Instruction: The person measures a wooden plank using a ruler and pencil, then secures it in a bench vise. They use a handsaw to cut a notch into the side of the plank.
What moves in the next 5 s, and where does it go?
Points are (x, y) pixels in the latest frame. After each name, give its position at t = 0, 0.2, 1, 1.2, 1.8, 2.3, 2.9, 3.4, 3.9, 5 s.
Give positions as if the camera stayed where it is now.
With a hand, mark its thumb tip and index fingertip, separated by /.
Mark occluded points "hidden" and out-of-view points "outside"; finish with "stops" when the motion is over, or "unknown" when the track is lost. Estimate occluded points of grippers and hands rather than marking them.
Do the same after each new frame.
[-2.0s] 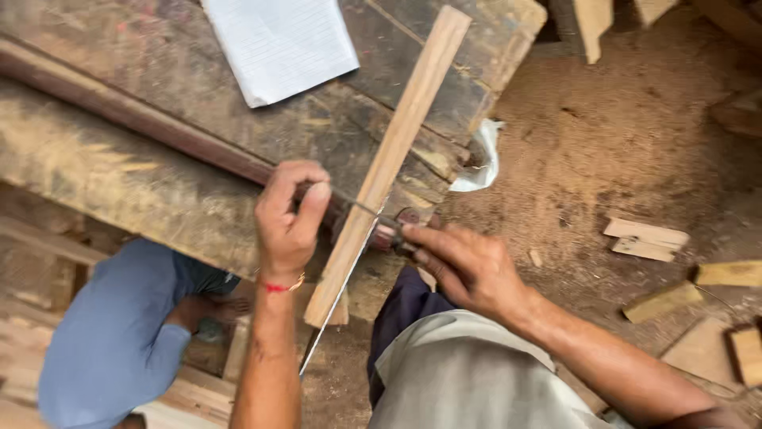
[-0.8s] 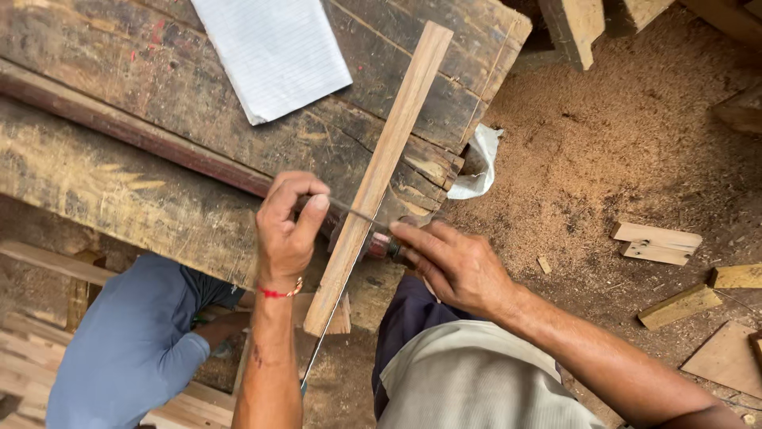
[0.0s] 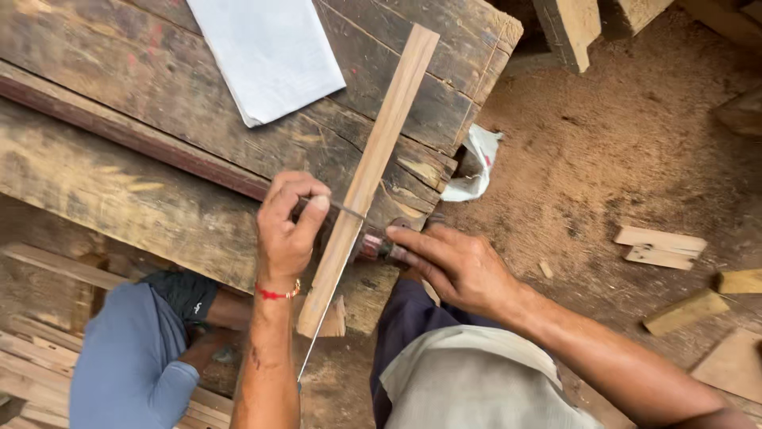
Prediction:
metal file with wooden handle: (369, 223) (369, 221) (369, 214) (370, 212) (369, 219) (368, 208) (402, 230) (375, 216) (381, 205) (378, 217)
left hand: (321, 191)/(319, 186) (322, 195)/(318, 190) (319, 190)/(317, 184) (326, 184)/(327, 181) (318, 195)/(316, 188) (314, 182)/(315, 176) (360, 206)/(359, 199) (323, 192)/(319, 183) (329, 180)/(328, 171) (327, 195)/(323, 185)
right hand: (408, 257)/(393, 225) (406, 261)/(391, 228) (404, 253)/(387, 221) (414, 258)/(394, 224) (407, 262)/(389, 230) (419, 245)/(400, 215) (441, 264)/(421, 234) (410, 261)/(393, 230) (427, 249)/(407, 219) (420, 261)/(398, 227)

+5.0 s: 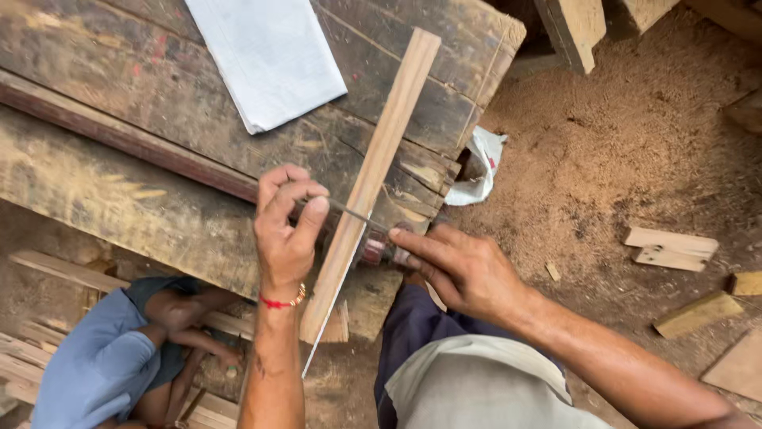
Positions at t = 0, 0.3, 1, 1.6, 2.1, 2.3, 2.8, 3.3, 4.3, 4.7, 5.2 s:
metal file with wooden handle: (374, 224) (393, 235) (387, 222) (375, 223) (379, 218) (377, 226) (409, 226) (382, 223) (402, 233) (377, 225) (413, 237)
left hand: (321, 202)/(317, 193) (350, 208)/(348, 203) (340, 197)/(335, 189) (323, 199)/(318, 189) (327, 192)/(325, 185) (325, 199)/(322, 191) (358, 206)/(357, 200) (333, 198)/(329, 189) (359, 207)/(358, 204) (327, 198)/(324, 190) (365, 216)/(364, 204)
right hand: (416, 268)/(394, 233) (435, 271)/(414, 238) (426, 262)/(407, 232) (416, 264)/(397, 232) (424, 250)/(404, 221) (414, 261)/(392, 226) (447, 267)/(424, 235) (425, 262)/(403, 232) (436, 267)/(418, 237) (415, 261)/(396, 226) (446, 269)/(424, 236)

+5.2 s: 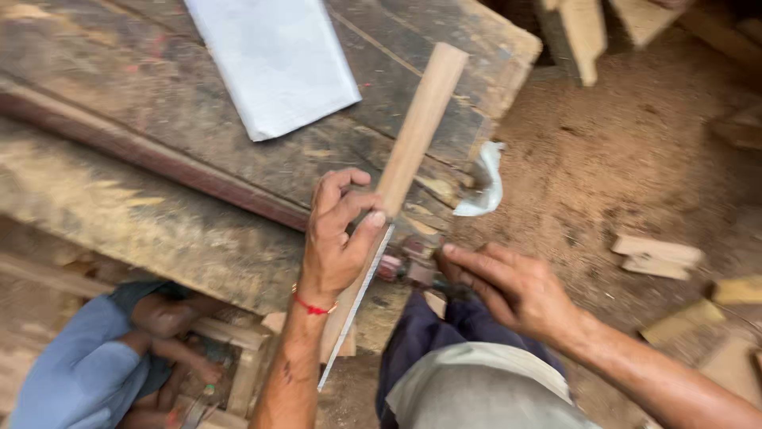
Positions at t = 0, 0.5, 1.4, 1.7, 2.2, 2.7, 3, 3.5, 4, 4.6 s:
metal file with wooden handle: (426, 241) (390, 228) (396, 229) (396, 227) (443, 243) (426, 234) (427, 232) (400, 224) (411, 242) (428, 250)
left hand: (378, 219)/(377, 207) (336, 199)/(332, 189) (346, 201)/(341, 191) (347, 198)/(342, 189) (379, 207)/(378, 198) (379, 209)/(376, 201) (381, 204)/(377, 200) (349, 194)/(347, 191) (363, 215)/(364, 211) (385, 223)/(384, 216)
right hand: (459, 274)/(438, 241) (427, 269)/(411, 236) (431, 271)/(415, 239) (430, 267)/(415, 236) (477, 280)/(465, 250) (465, 272)/(446, 242) (462, 269)/(442, 237) (439, 258)/(419, 226) (442, 287)/(429, 250) (465, 286)/(444, 253)

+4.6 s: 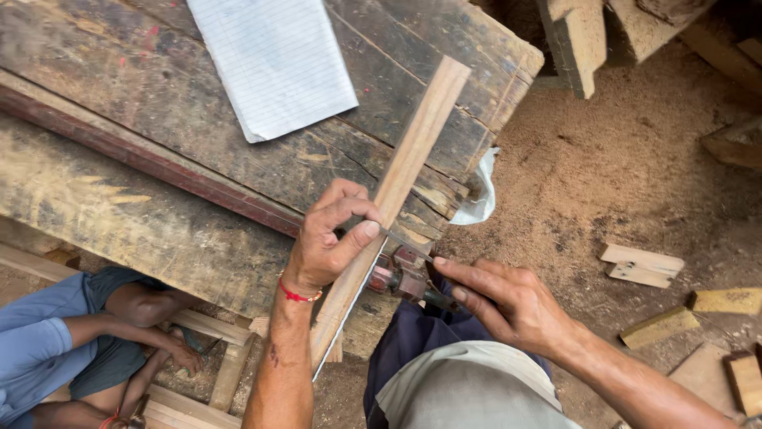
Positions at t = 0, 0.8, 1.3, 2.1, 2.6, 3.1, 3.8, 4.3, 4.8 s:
metal file with wooden handle: (419, 254) (413, 247) (398, 233) (414, 242) (408, 237) (408, 236) (397, 224) (445, 293) (397, 417)
left hand: (376, 226)/(375, 217) (365, 224)/(365, 215) (345, 205)/(345, 195) (362, 217)/(360, 210) (355, 213)/(352, 206) (356, 212)/(356, 208) (329, 201)/(336, 186) (368, 348)/(367, 328) (321, 407)/(327, 375)
right hand: (454, 291)/(435, 257) (447, 287)/(428, 254) (438, 283)/(420, 246) (454, 281)/(432, 248) (448, 277)/(428, 245) (445, 272)/(425, 240) (431, 256)/(415, 221) (458, 315)/(444, 279) outside/(386, 404)

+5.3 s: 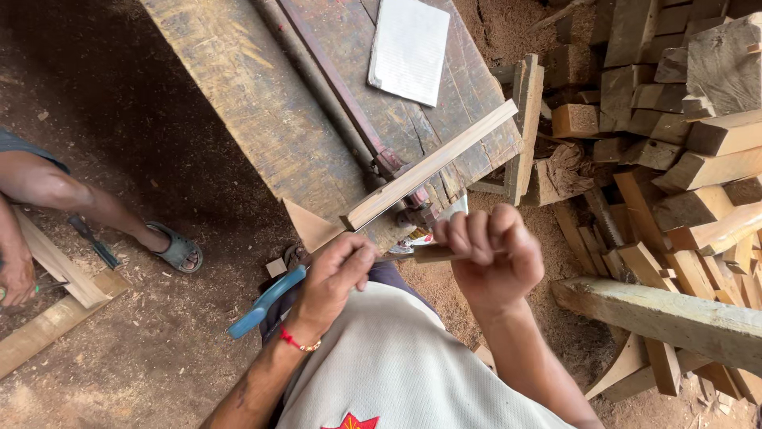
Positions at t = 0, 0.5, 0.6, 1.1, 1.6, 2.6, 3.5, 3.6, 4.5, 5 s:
metal file with wooden handle: (426, 253) (373, 182) (355, 182) (382, 163) (453, 230) (469, 255) (488, 236) (492, 237) (474, 258) (465, 268)
bar clamp screw handle: (434, 240) (434, 240) (434, 240) (434, 240) (437, 231) (449, 233) (453, 237) (454, 237) (441, 232) (460, 222)
left hand: (371, 251)/(379, 256) (234, 236)/(245, 218) (228, 245)/(240, 231) (264, 237)/(266, 224) (308, 232)/(312, 219) (377, 276)/(387, 251) (421, 177)/(404, 152) (416, 175)/(405, 151) (426, 156)/(415, 139) (426, 157)/(417, 137)
right hand: (519, 226)/(501, 255) (406, 149)/(398, 182) (459, 174)/(427, 199) (490, 151)/(481, 185) (450, 233)/(453, 231) (471, 219)/(475, 235) (452, 254)/(468, 259) (455, 258)/(476, 258) (400, 268)/(394, 258) (452, 217)/(473, 194)

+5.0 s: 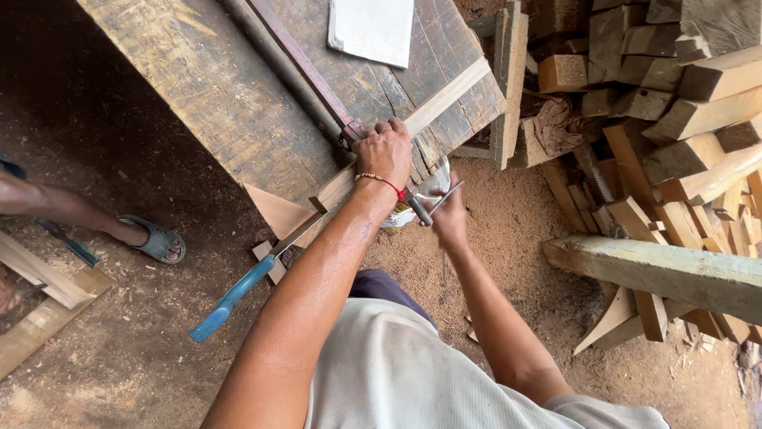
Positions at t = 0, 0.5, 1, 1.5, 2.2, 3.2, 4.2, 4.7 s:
metal file with wooden handle: (444, 256) (468, 234) (513, 191) outside stops
handsaw with blue handle: (300, 230) (300, 230) (288, 251) (288, 291) outside outside outside outside
bar clamp screw handle: (438, 205) (422, 231) outside stops
left hand: (398, 138)/(387, 117) (396, 139)/(412, 114) (401, 160)/(404, 141) (235, 245)/(253, 236) outside outside outside outside
right hand: (429, 200)/(451, 174) (386, 250)/(393, 223) (490, 116)/(488, 119) (439, 112)/(456, 93) (207, 326)/(210, 306) (82, 280)/(86, 257) (165, 298)/(152, 270) (169, 298)/(155, 271)

